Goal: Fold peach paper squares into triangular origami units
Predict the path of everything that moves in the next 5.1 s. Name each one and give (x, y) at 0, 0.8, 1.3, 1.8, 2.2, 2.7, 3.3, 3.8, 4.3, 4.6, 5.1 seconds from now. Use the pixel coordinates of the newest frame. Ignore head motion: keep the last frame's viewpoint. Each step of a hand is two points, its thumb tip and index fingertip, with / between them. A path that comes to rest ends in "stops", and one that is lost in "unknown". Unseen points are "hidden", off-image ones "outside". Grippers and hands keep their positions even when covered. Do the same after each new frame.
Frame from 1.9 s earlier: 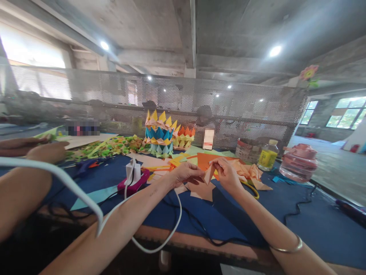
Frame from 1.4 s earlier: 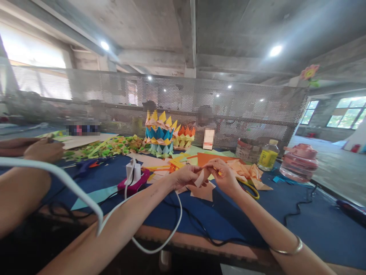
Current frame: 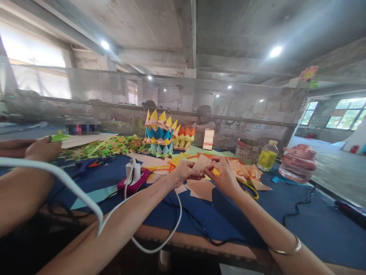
peach origami paper: (201, 164) (204, 165) (205, 165) (206, 164) (206, 163) (206, 164) (207, 166) (209, 165) (206, 166) (206, 167) (203, 166)
left hand: (206, 175)/(206, 170) (205, 175)/(205, 171) (207, 172)/(204, 172) (207, 171)/(200, 173) (206, 170)/(201, 175) (204, 171)/(200, 175) (203, 173)/(199, 176) (199, 172)/(198, 174) (205, 173)/(201, 177) (205, 174)/(202, 175) (202, 174)/(201, 173)
right hand: (206, 169)/(207, 171) (205, 168)/(212, 159) (205, 168)/(207, 172) (204, 168)/(205, 174) (206, 167)/(206, 172) (204, 169)/(206, 174) (205, 170)/(207, 176) (208, 169)/(212, 176) (205, 171)/(207, 178) (205, 172)/(209, 180) (204, 174)/(205, 178)

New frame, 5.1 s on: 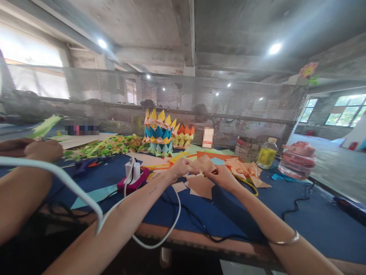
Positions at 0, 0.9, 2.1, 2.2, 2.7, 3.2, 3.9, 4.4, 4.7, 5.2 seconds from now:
left hand: (202, 172)/(200, 171) (197, 169)/(193, 168) (203, 167)/(201, 167) (203, 167)/(202, 168) (205, 169)/(201, 171) (206, 171)/(202, 172) (207, 172)/(205, 174) (207, 173)/(204, 177) (205, 172)/(203, 175) (206, 169)/(200, 172)
right hand: (204, 172)/(205, 177) (212, 169)/(210, 163) (206, 167)/(205, 167) (206, 166)/(206, 167) (205, 167)/(206, 169) (204, 168)/(210, 161) (204, 167)/(204, 171) (205, 166)/(204, 171) (203, 168)/(204, 171) (205, 165)/(204, 173)

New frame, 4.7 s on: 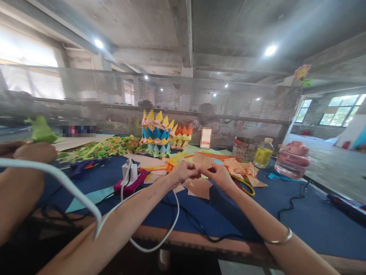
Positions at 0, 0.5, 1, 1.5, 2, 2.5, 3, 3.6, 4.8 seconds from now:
peach origami paper: (202, 162) (200, 161) (202, 164) (206, 166) (201, 173) (202, 170) (198, 160) (201, 161) (206, 160)
left hand: (202, 173)/(200, 176) (203, 170)/(197, 173) (201, 175)/(199, 178) (201, 168)/(197, 171) (199, 166)/(194, 168) (202, 168)/(197, 170) (196, 162)/(194, 162) (200, 164)/(196, 165) (205, 169)/(200, 169)

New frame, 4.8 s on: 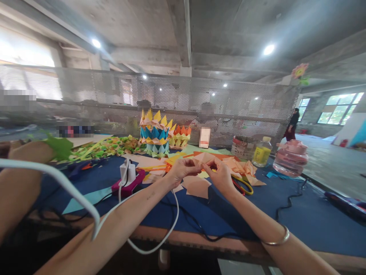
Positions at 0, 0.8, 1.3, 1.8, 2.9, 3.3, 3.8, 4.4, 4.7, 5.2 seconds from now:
peach origami paper: (204, 160) (203, 160) (203, 160) (202, 160) (197, 159) (200, 164) (197, 162) stops
left hand: (203, 168)/(198, 168) (203, 170)/(198, 169) (203, 169)/(198, 169) (204, 167)/(196, 172) (196, 160)/(193, 164) (199, 165)/(195, 169) (195, 158)/(192, 164) (196, 162)/(194, 161) (198, 163)/(196, 164) (200, 166)/(198, 165)
right hand: (203, 164)/(206, 167) (203, 164)/(205, 168) (203, 165)/(205, 169) (202, 164)/(205, 167) (202, 167)/(204, 158) (208, 168)/(199, 160) (202, 170)/(193, 169) (201, 169)/(196, 166) (200, 168)/(199, 169) (201, 166)/(204, 169)

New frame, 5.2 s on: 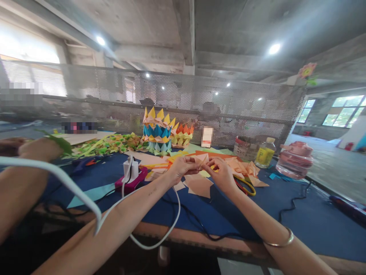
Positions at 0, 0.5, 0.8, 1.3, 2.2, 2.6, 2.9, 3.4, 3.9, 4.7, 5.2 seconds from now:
right hand: (204, 165)/(207, 169) (204, 165)/(206, 169) (205, 165)/(207, 169) (203, 165)/(207, 168) (203, 165)/(211, 159) (205, 165)/(210, 158) (205, 164)/(212, 157) (205, 165)/(210, 159) (204, 165)/(203, 161) (204, 165)/(203, 165) (204, 166)/(200, 165)

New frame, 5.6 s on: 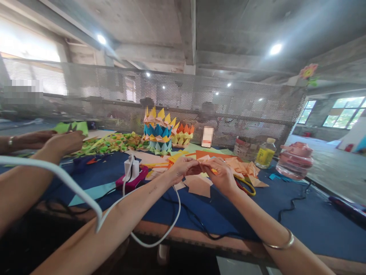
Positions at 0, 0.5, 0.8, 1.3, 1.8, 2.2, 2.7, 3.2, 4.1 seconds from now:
right hand: (205, 166)/(200, 166) (207, 165)/(204, 164) (206, 165)/(204, 165) (204, 165)/(202, 164) (204, 167)/(199, 165) (204, 168)/(198, 166) (205, 168)/(197, 166) (209, 168)/(197, 162) (202, 167)/(210, 153)

